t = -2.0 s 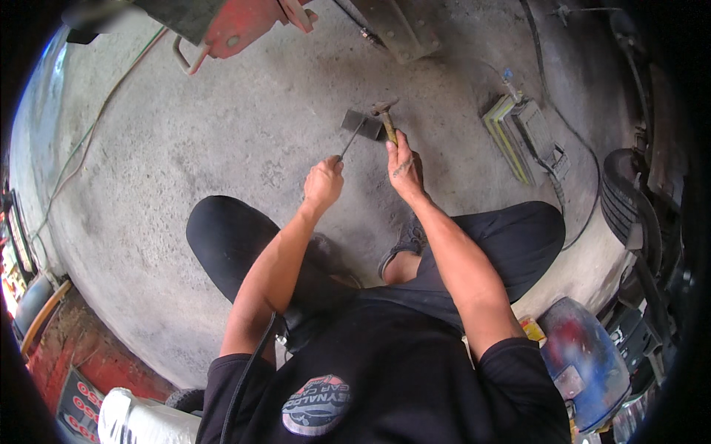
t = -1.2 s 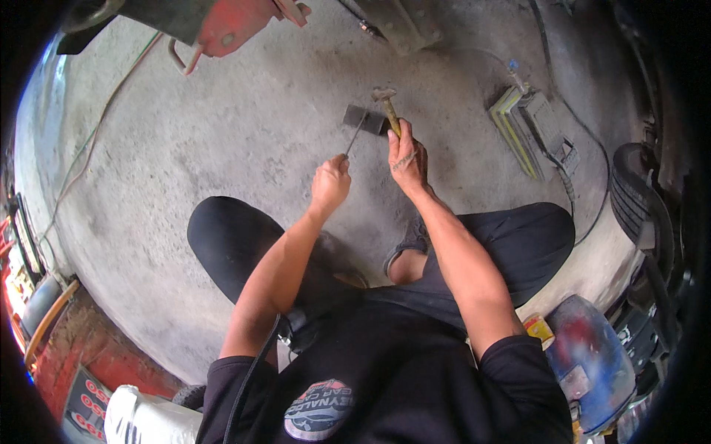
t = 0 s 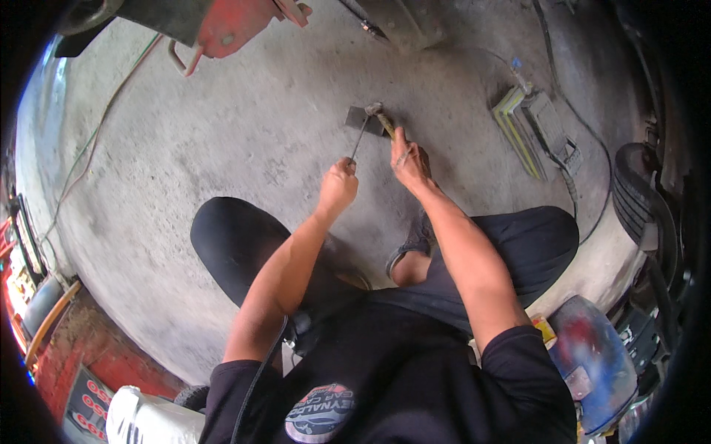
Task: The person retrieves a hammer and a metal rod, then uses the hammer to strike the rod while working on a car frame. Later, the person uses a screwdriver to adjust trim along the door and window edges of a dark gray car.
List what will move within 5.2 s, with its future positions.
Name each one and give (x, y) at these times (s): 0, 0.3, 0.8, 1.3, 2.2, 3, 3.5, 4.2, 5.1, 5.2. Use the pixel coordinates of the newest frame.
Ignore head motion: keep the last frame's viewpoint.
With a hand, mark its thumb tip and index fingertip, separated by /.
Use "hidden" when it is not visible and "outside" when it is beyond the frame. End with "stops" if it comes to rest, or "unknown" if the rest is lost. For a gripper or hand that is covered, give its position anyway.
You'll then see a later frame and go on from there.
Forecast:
yellow-handled hammer: (390, 129) (389, 130) (394, 123) (389, 131) (389, 128) (399, 118) (387, 127) (409, 126) (398, 130) (399, 130)
right hand: (394, 146)/(400, 140) (393, 145)/(399, 140) (394, 138)/(402, 133) (392, 143)/(399, 138) (392, 140)/(398, 124) (398, 133)/(406, 118) (391, 142)/(397, 121) (401, 136)/(407, 124) stops

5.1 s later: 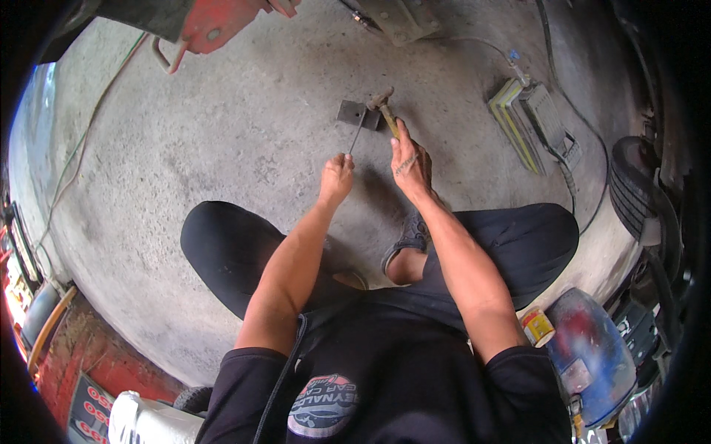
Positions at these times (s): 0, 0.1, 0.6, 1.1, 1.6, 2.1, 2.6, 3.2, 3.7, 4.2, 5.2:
yellow-handled hammer: (392, 124) (393, 124) (392, 122) (391, 117) (394, 112) (390, 116) (401, 115) (408, 121) (408, 121) (403, 123) (394, 137)
screwdriver with yellow and black handle: (350, 151) (349, 151) (348, 152) (347, 152) (343, 152) (344, 149) (336, 146) (327, 145) (352, 156) (357, 159) (364, 153)
dark metal block with hole: (359, 115) (359, 115) (359, 115) (359, 115) (359, 115) (359, 115) (359, 115) (354, 116) (369, 129) (375, 134) (375, 134)
left hand: (348, 155)/(349, 164) (348, 154)/(348, 163) (347, 154)/(345, 165) (343, 156)/(342, 167) (342, 155)/(341, 167) (343, 153)/(341, 165) (335, 150)/(343, 166) (325, 148)/(331, 160) (349, 161)/(351, 172) (355, 158)/(357, 175) (366, 153)/(366, 156)
right hand: (395, 140)/(401, 122) (396, 139)/(401, 121) (399, 137)/(404, 117) (396, 136)/(401, 115) (395, 129)/(401, 108) (391, 135)/(398, 112) (394, 128)/(401, 112) (354, 115)/(360, 124) (378, 131)/(384, 113) (399, 136)/(407, 120) (396, 159)/(403, 140)

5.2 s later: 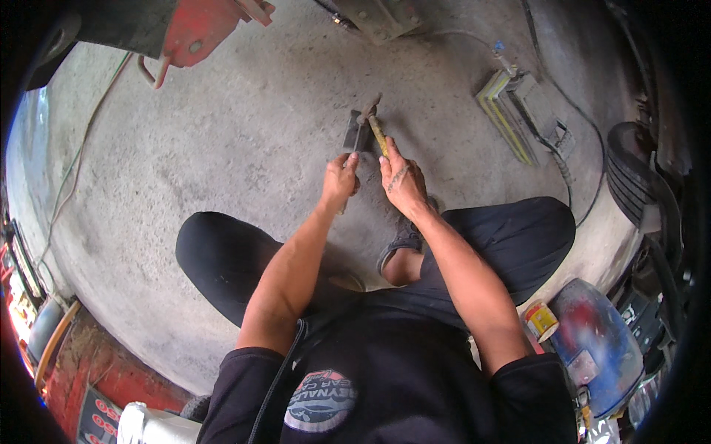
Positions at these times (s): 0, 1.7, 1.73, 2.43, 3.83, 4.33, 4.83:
screwdriver with yellow and black handle: (353, 155) (356, 164) (357, 164) (358, 162) (363, 165) (366, 165) (369, 166)
left hand: (355, 155)/(356, 158) (358, 162)/(359, 170) (358, 162)/(359, 170) (361, 161)/(362, 164) (364, 163)/(370, 172) (368, 164)/(376, 172) (372, 165)/(378, 172)
right hand: (384, 159)/(391, 140) (388, 156)/(393, 136) (389, 156)/(394, 135) (391, 147)/(395, 128) (390, 156)/(394, 134) (392, 147)/(395, 126) (390, 152)/(392, 131)

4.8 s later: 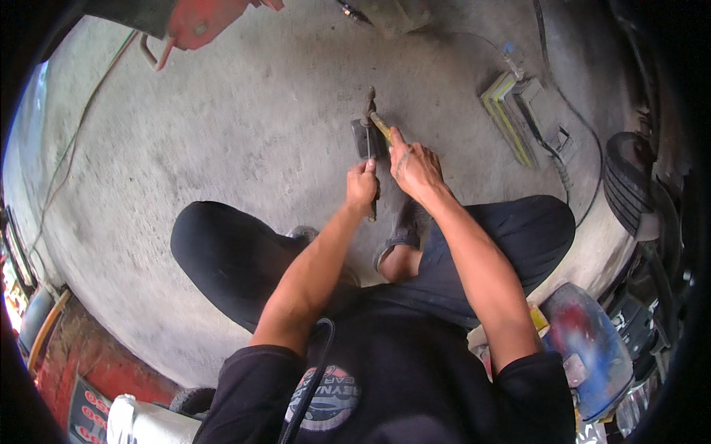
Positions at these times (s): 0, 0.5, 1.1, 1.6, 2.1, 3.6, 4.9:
yellow-handled hammer: (386, 131) (383, 119) (412, 132) (421, 148) (421, 148) (412, 123) (392, 122)
screwdriver with yellow and black handle: (370, 160) (371, 162) (370, 160) (388, 169) (384, 163) (375, 174) (389, 177)
left hand: (373, 159)/(378, 167) (373, 159)/(381, 167) (373, 158)/(380, 165) (386, 153)/(402, 172) (378, 161)/(393, 185) (370, 158)/(380, 162) (384, 160)/(391, 161)
right hand: (394, 147)/(397, 126) (394, 142)/(397, 120) (413, 142)/(414, 143) (407, 108)/(395, 102) (406, 100)/(396, 105) (406, 135)/(413, 129) (401, 138)/(400, 117)

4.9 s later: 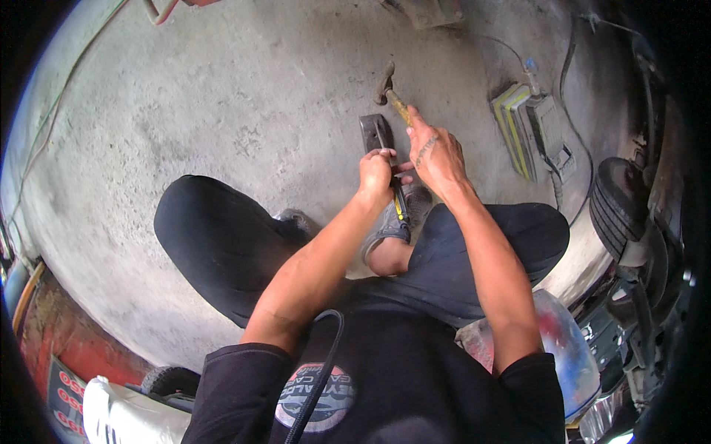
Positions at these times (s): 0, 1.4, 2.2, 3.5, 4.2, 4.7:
yellow-handled hammer: (403, 113) (404, 125) (406, 139) (405, 149) (422, 135) (426, 145)
screwdriver with yellow and black handle: (390, 169) (393, 177) (390, 175) (387, 178) (377, 182) (365, 163)
left hand: (387, 151)/(394, 153) (388, 158)/(396, 162) (388, 163)/(396, 170) (386, 170)/(394, 177) (376, 175)/(383, 179) (364, 160)/(367, 169)
right hand: (413, 132)/(414, 111) (412, 153)/(412, 126) (416, 162)/(416, 136) (414, 170)/(415, 148) (409, 158)/(416, 141) (381, 140)/(395, 125)

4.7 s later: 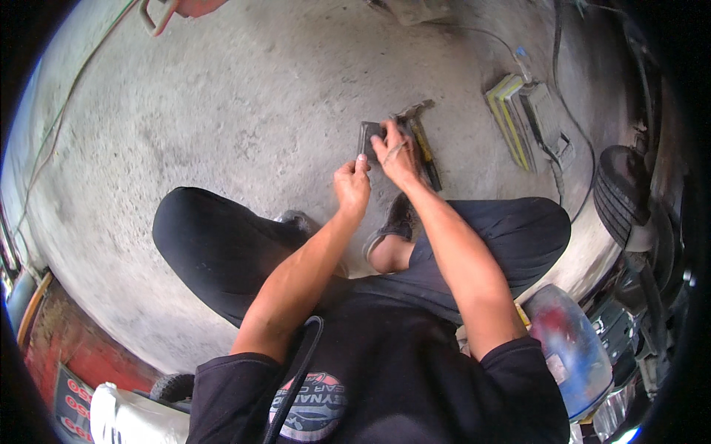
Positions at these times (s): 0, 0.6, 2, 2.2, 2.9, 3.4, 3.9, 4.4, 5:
yellow-handled hammer: (422, 140) (411, 119) (395, 142) (397, 139) (412, 138) (398, 147) (404, 136) stops
left hand: (361, 158)/(365, 168) (368, 160)/(367, 168) (368, 162)/(365, 170) (368, 162)/(365, 171) (368, 163)/(364, 171) (368, 164)/(364, 173) (366, 163)/(362, 171) (366, 164)/(362, 172) (366, 144)/(373, 152)
right hand: (377, 137)/(390, 122) (411, 131)/(418, 121) (405, 169)/(406, 141) (404, 172)/(408, 143) (407, 170)/(416, 140) (405, 177)/(409, 148) (410, 171)/(413, 138) (410, 166)/(413, 139) (375, 157)/(407, 126)

